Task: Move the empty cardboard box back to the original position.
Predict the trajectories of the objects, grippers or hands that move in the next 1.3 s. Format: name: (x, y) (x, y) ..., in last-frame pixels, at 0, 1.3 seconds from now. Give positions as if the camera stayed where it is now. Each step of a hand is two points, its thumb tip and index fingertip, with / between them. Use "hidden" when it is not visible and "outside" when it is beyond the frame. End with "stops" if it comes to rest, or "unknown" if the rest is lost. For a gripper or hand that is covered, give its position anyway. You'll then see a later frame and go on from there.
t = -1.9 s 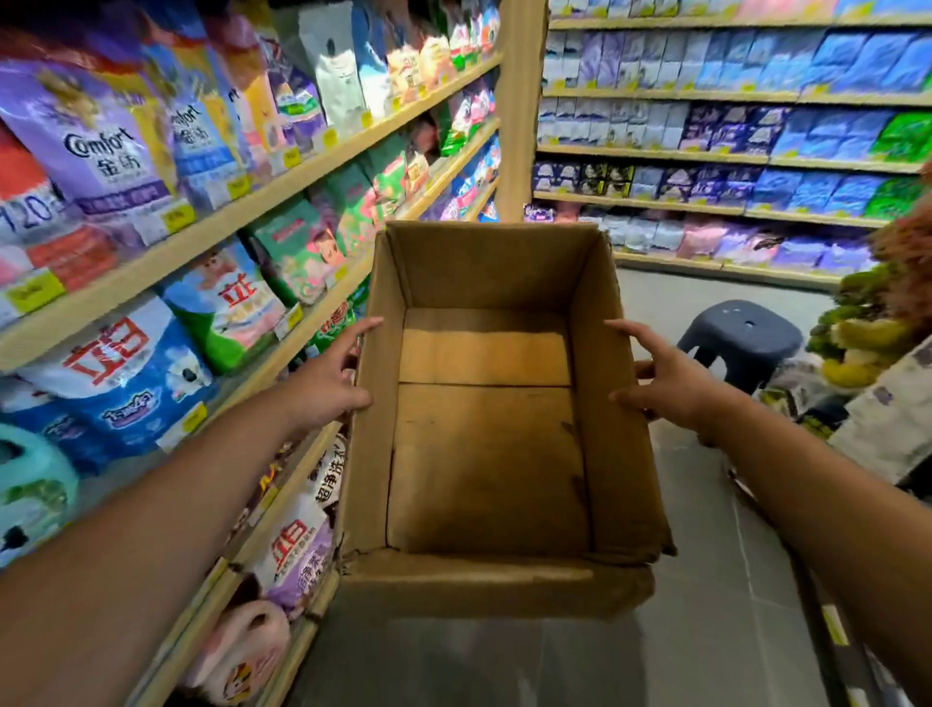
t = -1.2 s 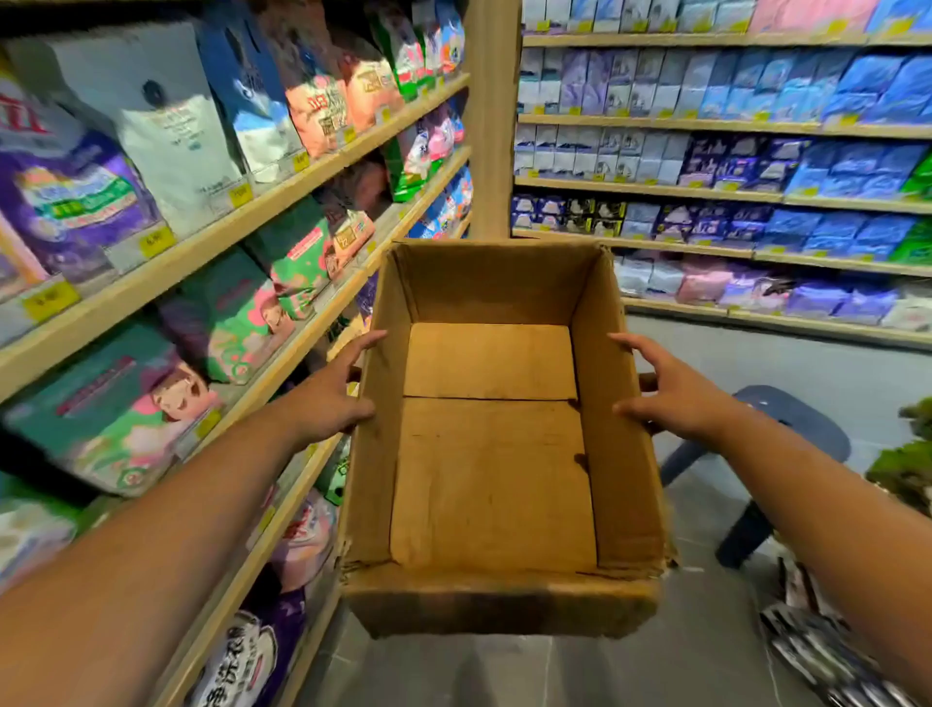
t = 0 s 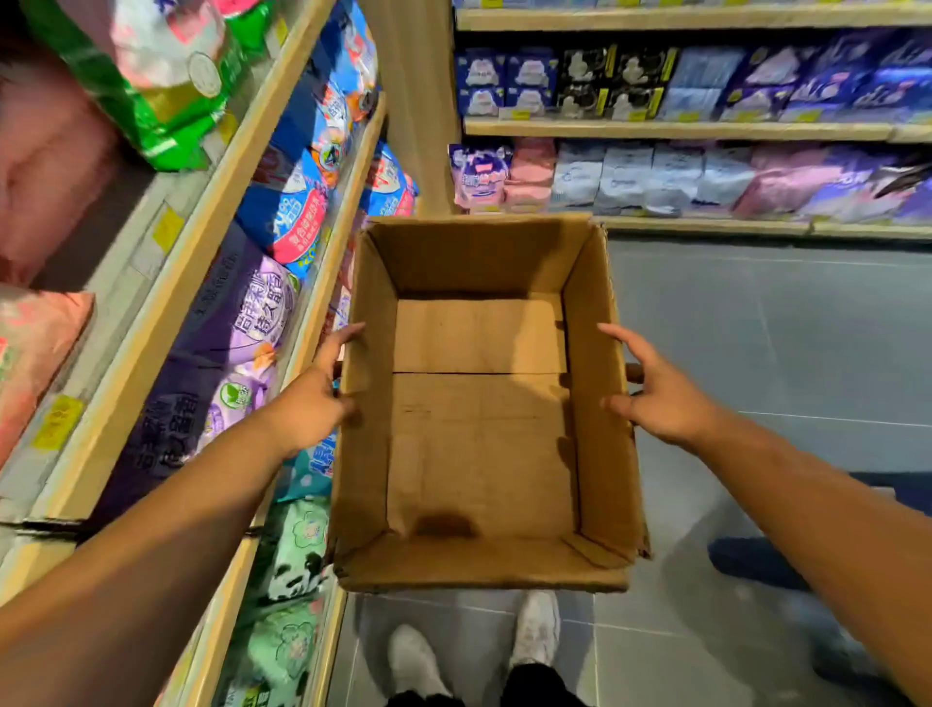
empty brown cardboard box: (485, 402) (467, 435)
left hand: (354, 408)/(368, 328) (422, 443)/(419, 406)
right hand: (597, 395)/(595, 322) (509, 449)/(516, 411)

